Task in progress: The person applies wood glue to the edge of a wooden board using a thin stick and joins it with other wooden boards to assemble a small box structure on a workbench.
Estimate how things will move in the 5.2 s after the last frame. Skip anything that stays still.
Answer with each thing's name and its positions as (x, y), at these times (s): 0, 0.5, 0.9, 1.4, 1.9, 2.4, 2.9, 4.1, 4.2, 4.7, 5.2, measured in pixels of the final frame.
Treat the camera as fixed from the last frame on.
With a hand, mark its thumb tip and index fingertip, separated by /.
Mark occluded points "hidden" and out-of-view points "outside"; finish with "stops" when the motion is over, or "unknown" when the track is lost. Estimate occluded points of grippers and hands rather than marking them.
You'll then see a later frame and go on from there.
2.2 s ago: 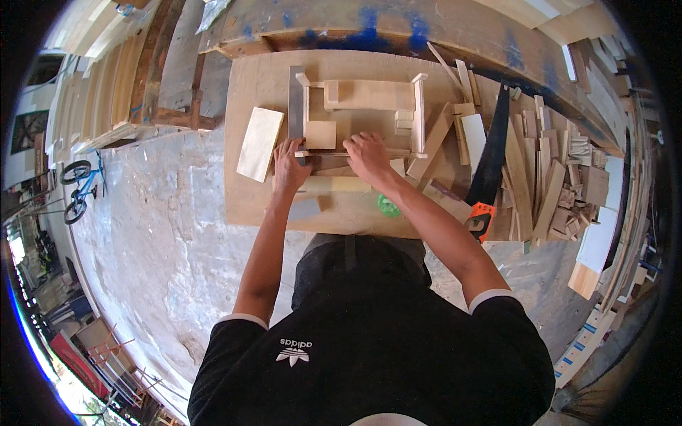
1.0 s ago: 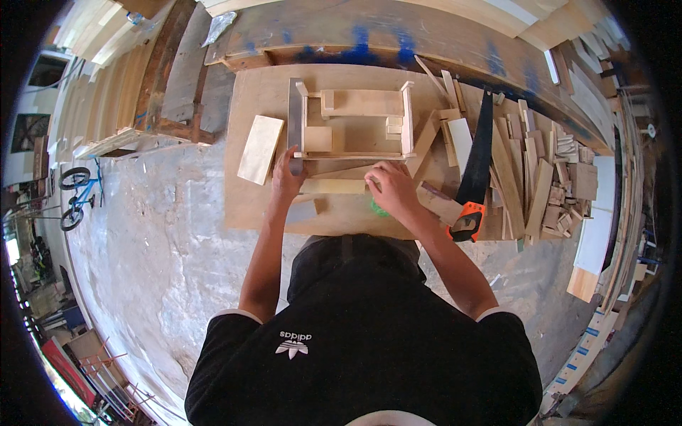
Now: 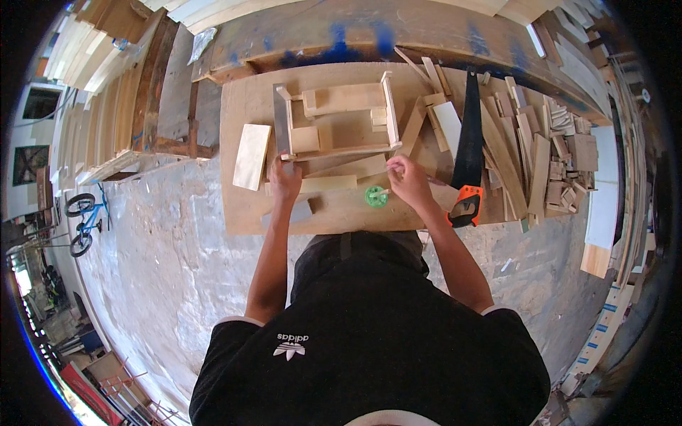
left hand: (296, 163)/(286, 153) (257, 141)/(267, 138) (263, 126)/(272, 135) (269, 118)/(283, 129) (268, 116)/(292, 129) (266, 117)/(291, 129) (269, 120)/(288, 128) (289, 126)/(292, 129) (289, 127)/(292, 128) (288, 126)/(298, 130) (289, 120)/(297, 125)
right hand: (390, 169)/(392, 164) (412, 119)/(404, 122) (397, 114)/(386, 118) (403, 117)/(392, 119) (402, 113)/(394, 117) (404, 109)/(396, 113) (404, 111)/(391, 117) (401, 103)/(390, 127) (403, 105)/(391, 129) (415, 105)/(395, 129) (413, 96)/(399, 124)

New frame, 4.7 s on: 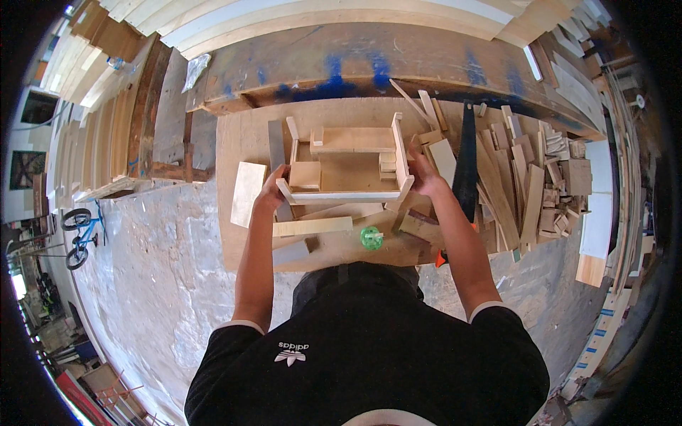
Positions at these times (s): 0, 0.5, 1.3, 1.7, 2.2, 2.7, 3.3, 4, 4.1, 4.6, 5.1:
small wooden box assembly: (345, 162) (346, 157) (344, 152) (346, 160) (338, 156) (344, 160) (341, 158) (344, 156) (346, 156) (332, 153) (341, 149)
left hand: (284, 164)/(294, 167) (285, 158)/(293, 161) (281, 151)/(290, 154) (290, 156)/(298, 162) (284, 168)/(292, 170) (289, 181)/(297, 181) (296, 191)/(304, 191) (289, 175)/(301, 176) (292, 177)/(304, 178) (300, 195)/(310, 193) (312, 194)/(318, 193)
right hand: (412, 143)/(391, 166) (410, 136)/(395, 162) (413, 138)/(395, 159) (414, 149)/(395, 159) (417, 145)/(394, 149) (421, 168)/(394, 164) (406, 161)/(384, 159) (408, 156)/(383, 156) (409, 155)/(384, 155) (383, 122)/(368, 134) (398, 143)/(388, 153)

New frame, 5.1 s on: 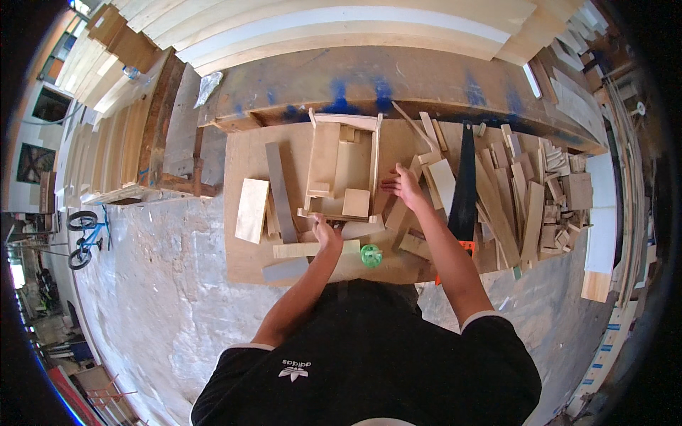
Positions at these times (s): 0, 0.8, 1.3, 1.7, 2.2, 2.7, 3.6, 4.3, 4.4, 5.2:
left hand: (315, 212)/(321, 211) (326, 204)/(333, 201) (334, 211)/(339, 211) (338, 231)/(338, 231) (330, 246)/(332, 254) (326, 237)/(335, 247) (412, 230)/(408, 231) (485, 220)/(478, 239) (492, 222)/(486, 237) (484, 212)/(481, 227)
right hand: (400, 163)/(390, 173) (409, 183)/(395, 187) (433, 216)/(430, 213) (431, 206)/(437, 188) (434, 186)/(445, 173) (432, 204)/(438, 189) (494, 233)/(504, 215) (515, 230)/(530, 223) (514, 233)/(530, 226) (505, 251)/(518, 231)

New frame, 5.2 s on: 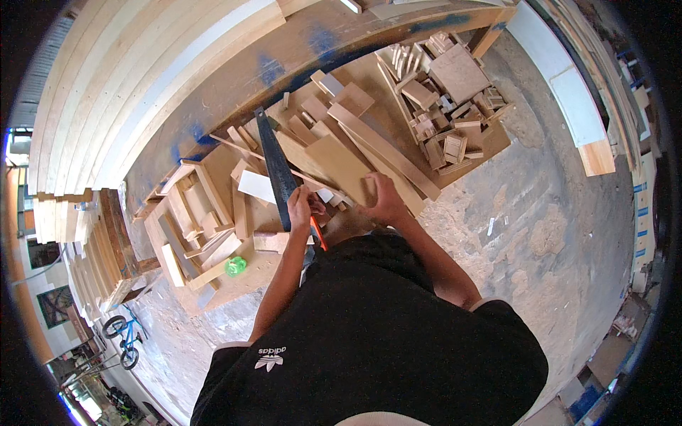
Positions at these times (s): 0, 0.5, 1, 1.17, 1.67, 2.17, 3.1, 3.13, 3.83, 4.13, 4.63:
wide tan plank: (343, 170) (338, 184) (340, 189) (340, 189) (340, 189) (340, 189) (340, 189) (340, 189) (319, 167) (330, 157) (365, 115)
narrow pinkish wooden plank: (382, 149) (382, 149) (373, 136) (374, 132) (357, 142) (319, 158) (384, 122) (384, 122) (395, 139) stops
left hand: (304, 183)/(314, 197) (301, 192)/(308, 200) (311, 195)/(311, 198) (306, 196)/(308, 198) (300, 187)/(310, 202) (314, 193)/(317, 196) (314, 196)/(315, 198) (313, 196)/(314, 198) (292, 198)/(304, 210) (292, 200)/(303, 208) (309, 199)/(310, 202)
right hand: (358, 207)/(368, 175) (351, 210)/(359, 181) (402, 170)/(404, 151) (406, 163)/(408, 151) (385, 185)/(387, 165) (352, 212)/(349, 172) (395, 175)/(405, 139) (395, 174)/(404, 139) (373, 193)/(368, 162) (387, 182)/(381, 150) (398, 164)/(409, 132)

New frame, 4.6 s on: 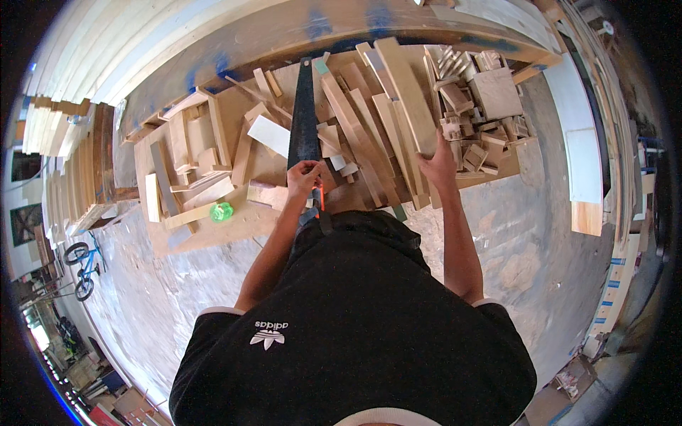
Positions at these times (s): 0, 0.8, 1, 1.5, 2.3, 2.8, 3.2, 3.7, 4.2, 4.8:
white-faced rectangular board: (270, 135) (270, 135) (270, 135) (270, 135) (270, 135) (270, 135) (265, 134) (262, 122) (220, 178) (288, 180)
wide tan plank: (408, 98) (399, 113) stops
short pale wooden plank: (367, 119) (368, 123) (366, 121) (386, 124) (377, 126) stops
left hand: (321, 162)/(320, 166) (311, 158)/(317, 173) (308, 156)/(314, 171) (316, 164)/(318, 162) (311, 186)/(313, 185) (298, 194)/(302, 192) (289, 205)/(291, 204) (245, 206)/(249, 206) (208, 189)/(215, 191) (197, 204)/(200, 210)
right hand: (419, 155)/(439, 130) (384, 160)/(388, 148) (386, 153)/(389, 147) (401, 146)/(401, 147) (372, 136)/(368, 120) (326, 132)/(320, 125) (275, 152)/(274, 117) (265, 132)/(274, 96) (224, 166)/(235, 157) (288, 164)/(295, 163)

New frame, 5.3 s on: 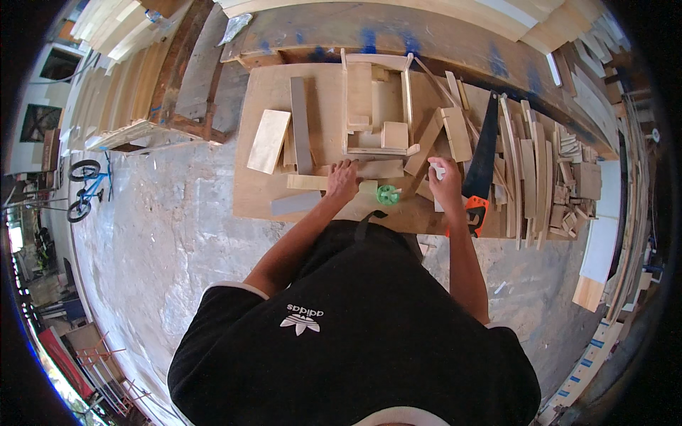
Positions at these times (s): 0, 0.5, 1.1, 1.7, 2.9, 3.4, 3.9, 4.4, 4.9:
thin light wooden board: (368, 169) (373, 176) (384, 161) (398, 157) (340, 105) (346, 105) stops
pale yellow wooden strip: (323, 183) (336, 192) stops
left hand: (360, 179)/(356, 164) (354, 179)/(355, 171) (357, 164)/(352, 144) (336, 148)/(343, 157) (336, 92)/(341, 91) (345, 99)/(347, 99) stops
right hand: (433, 168)/(433, 160) (423, 172)/(422, 166) (416, 156)/(413, 151) (440, 168)/(436, 166) (342, 133)/(347, 132) (341, 140)/(348, 143) (340, 139)/(348, 143) (339, 136)/(346, 142) (354, 130)/(355, 134)

